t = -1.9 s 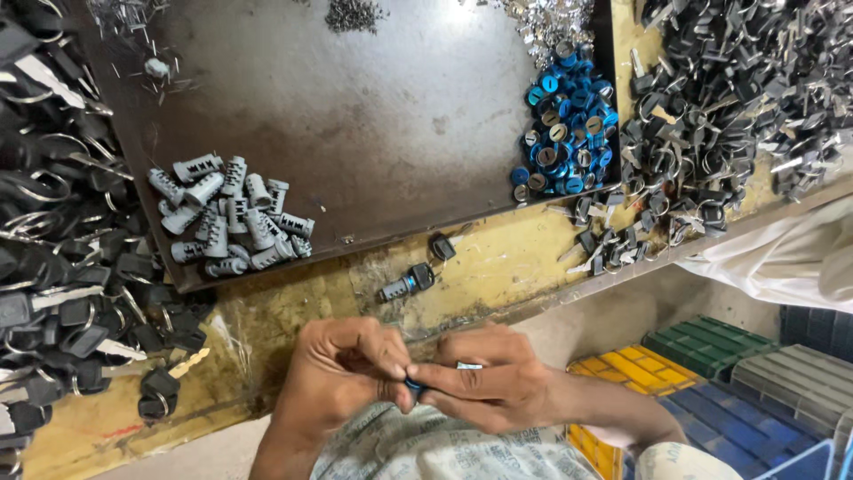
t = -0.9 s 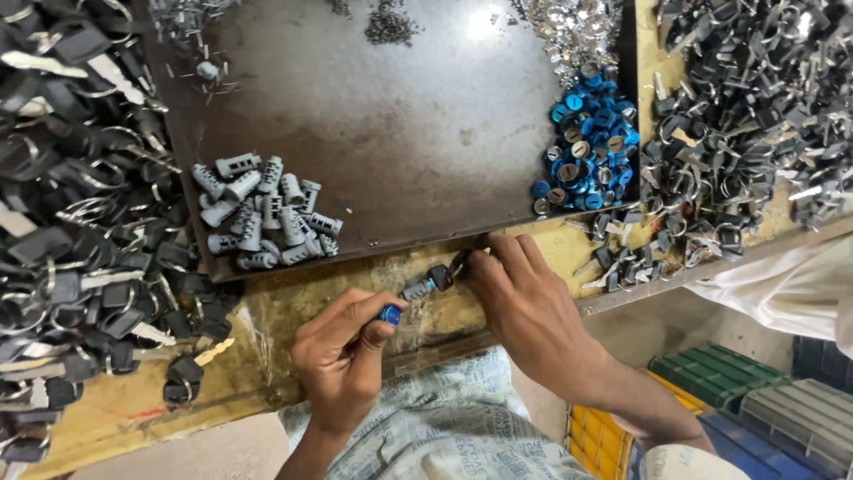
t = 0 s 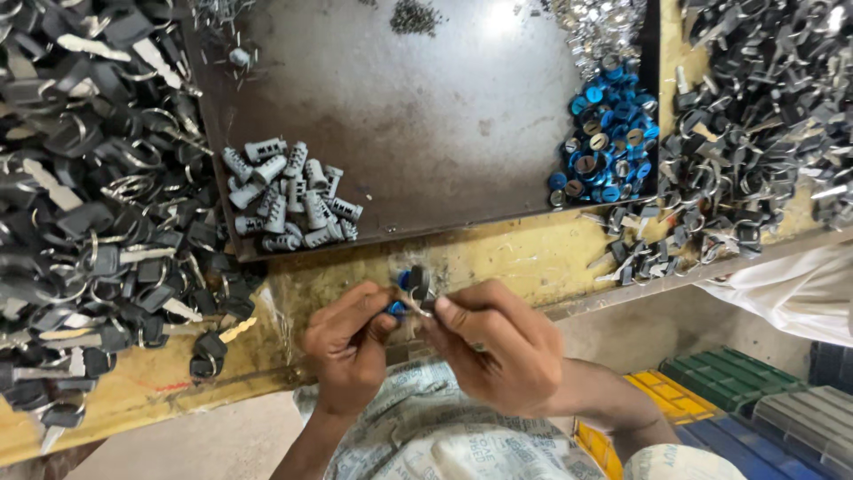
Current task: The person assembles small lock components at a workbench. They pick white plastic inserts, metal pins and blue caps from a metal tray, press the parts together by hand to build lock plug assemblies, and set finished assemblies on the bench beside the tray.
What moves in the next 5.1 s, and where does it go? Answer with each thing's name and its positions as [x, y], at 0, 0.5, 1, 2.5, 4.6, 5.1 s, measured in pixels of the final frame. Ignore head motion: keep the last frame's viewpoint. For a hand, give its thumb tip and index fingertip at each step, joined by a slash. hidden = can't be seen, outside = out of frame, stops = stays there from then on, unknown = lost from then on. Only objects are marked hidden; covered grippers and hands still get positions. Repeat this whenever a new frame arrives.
grey lock plug with blue cap: [395, 308] [397, 324] [439, 236] hidden hidden hidden
blue-capped lock plug with black keys: [411, 281] [408, 294] [447, 208] hidden hidden hidden
left hand: [398, 309]/[402, 294] [394, 319]/[395, 301] [401, 325]/[423, 334] [410, 275]/[409, 265] [418, 289]/[420, 294] [431, 311]/[431, 315]
right hand: [429, 311]/[450, 308] [413, 326]/[426, 315] [481, 185]/[468, 194] [478, 185]/[467, 175] unknown

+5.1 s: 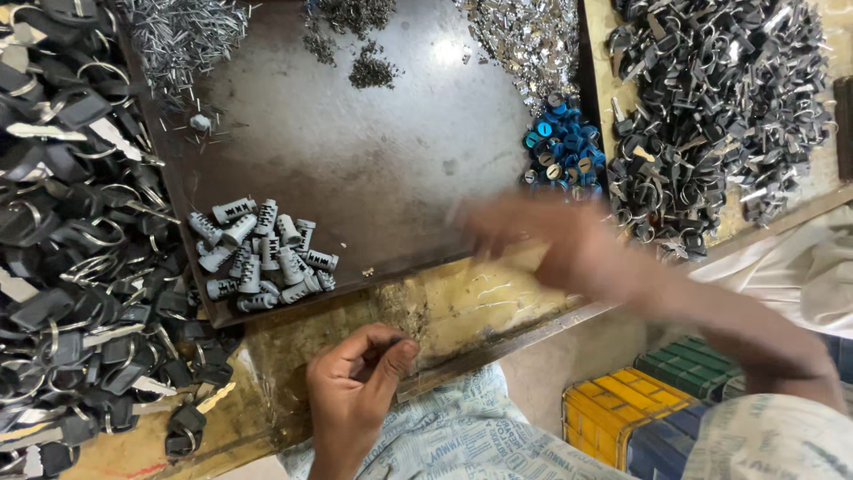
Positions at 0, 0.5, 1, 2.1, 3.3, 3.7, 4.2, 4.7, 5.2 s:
left hand: [411, 346]/[411, 349] [416, 356]/[413, 356] [400, 327]/[398, 330] [375, 328]/[376, 332] [376, 347]/[385, 349] [369, 330]/[370, 326] [376, 333]/[373, 332] [386, 324]/[387, 330] [385, 326]/[384, 329]
right hand: [494, 259]/[471, 213] [431, 365]/[414, 342] [437, 149]/[417, 140] [438, 128]/[423, 125] [393, 352]/[409, 332] [306, 177]/[286, 127] [280, 138]/[247, 104] [381, 133]/[360, 120] [353, 144]/[353, 138]

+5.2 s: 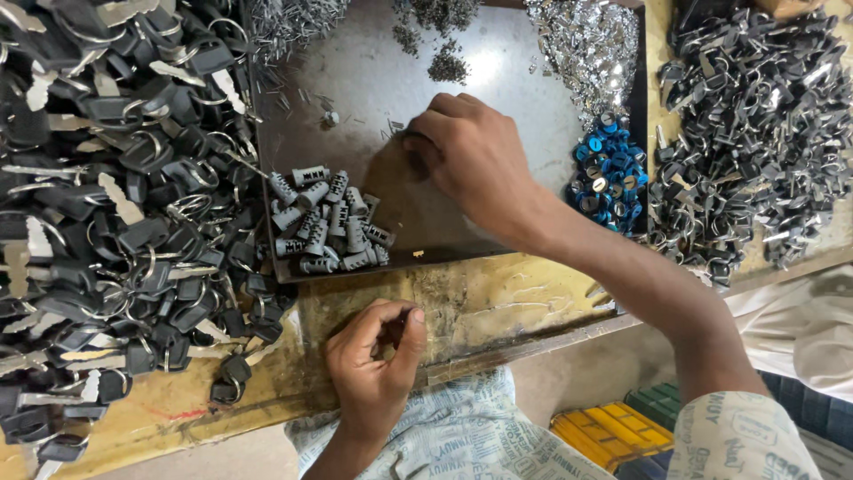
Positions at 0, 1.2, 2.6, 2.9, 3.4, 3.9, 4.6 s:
grey slotted lock plug: hidden hidden [450, 288] [448, 330] [452, 337] [449, 331] [420, 328]
left hand: [419, 315]/[416, 318] [411, 333]/[423, 330] [413, 319]/[428, 332] [421, 326]/[433, 344] [435, 334]/[435, 342] [444, 328]/[433, 326] [411, 318]/[416, 311]
right hand: [413, 138]/[413, 132] [451, 338]/[453, 320] [463, 288]/[456, 263] [458, 338]/[459, 312] [450, 345]/[447, 317] [444, 347]/[446, 313] [584, 208]/[589, 193]

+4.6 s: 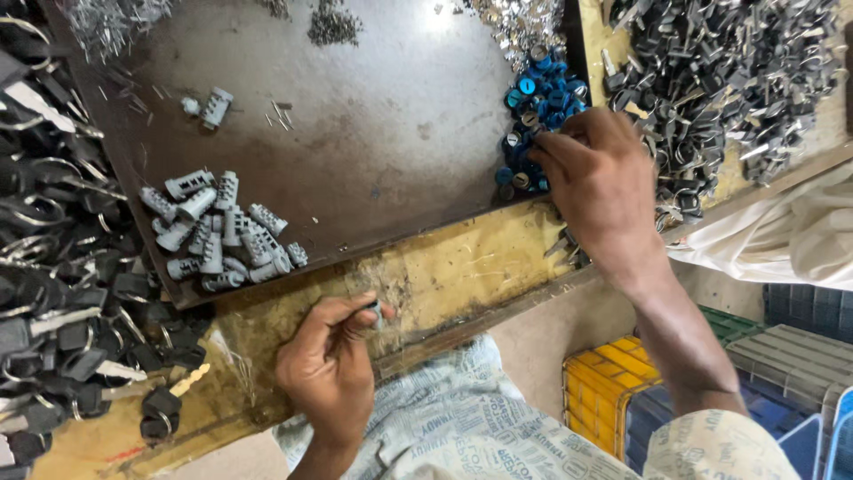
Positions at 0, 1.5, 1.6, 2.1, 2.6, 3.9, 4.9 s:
grey slotted lock plug: [375, 315] [392, 308] [405, 310] [421, 376] [441, 327] [364, 345] hidden
blue lock cap: hidden hidden [416, 303] [421, 360] [443, 318] [368, 337] hidden
black-headed keys on a ring: hidden hidden hidden hidden hidden [415, 315] [413, 293]
left hand: [363, 306]/[367, 297] [385, 301]/[385, 295] [395, 308]/[394, 300] [408, 355]/[409, 328] [438, 318]/[446, 310] [362, 331]/[371, 317] [398, 312]/[404, 293]
right hand: [532, 155]/[534, 137] [436, 235]/[439, 237] [426, 302]/[434, 291] [417, 393]/[417, 346] [528, 285]/[525, 276] [433, 304]/[423, 296] [422, 294]/[423, 273]

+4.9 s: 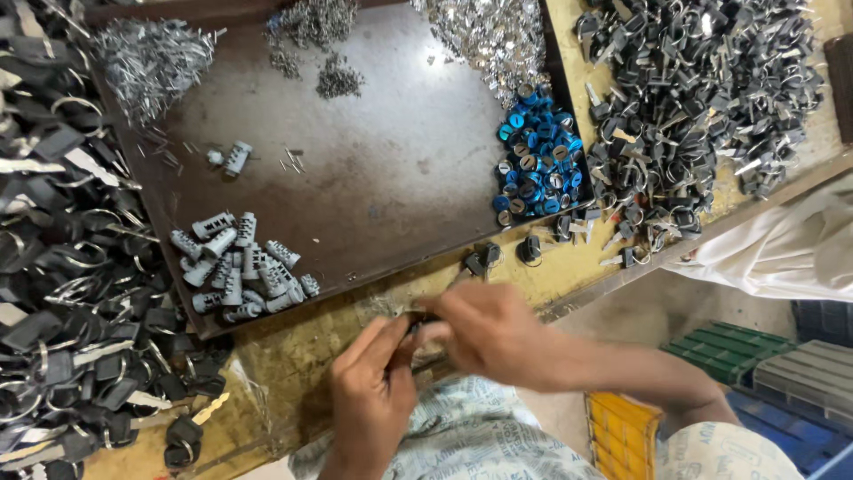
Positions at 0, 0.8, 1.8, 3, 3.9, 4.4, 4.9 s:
left hand: [407, 339]/[412, 321] [384, 329]/[376, 317] [382, 330]/[381, 327] [359, 331]/[369, 330] [394, 333]/[401, 332] [369, 333]/[376, 332] [378, 333]/[380, 333]
right hand: [428, 321]/[428, 300] [445, 72]/[448, 72] [409, 95]/[390, 93] [424, 229]/[420, 232] [413, 325]/[410, 323] [360, 196]/[329, 165] [386, 193]/[374, 180]

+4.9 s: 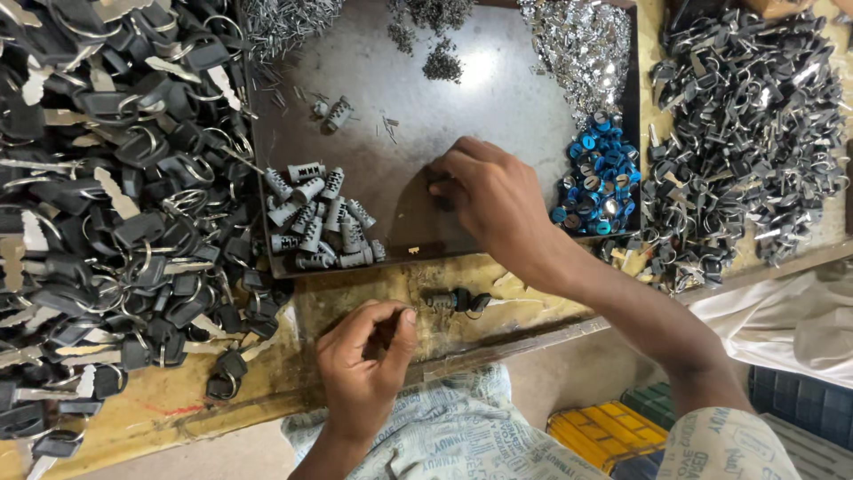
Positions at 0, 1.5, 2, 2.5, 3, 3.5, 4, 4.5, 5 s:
grey slotted lock plug: [339, 113] [339, 113] [339, 113] [339, 113] [339, 113] [339, 113] [339, 113] [335, 114] [437, 307]
left hand: [411, 316]/[410, 316] [424, 333]/[429, 331] [418, 338]/[427, 336] [410, 326]/[415, 329] [406, 334]/[417, 336] [408, 342]/[414, 338] [406, 331]/[415, 323] [387, 308]/[395, 308] [390, 315]/[410, 323]
right hand: [445, 185]/[437, 170] [446, 334]/[453, 311] [431, 346]/[428, 322] [423, 335]/[428, 307] [421, 338]/[446, 323] [444, 335]/[445, 330] [420, 337]/[422, 306] [353, 116]/[323, 90] [447, 298]/[437, 277]

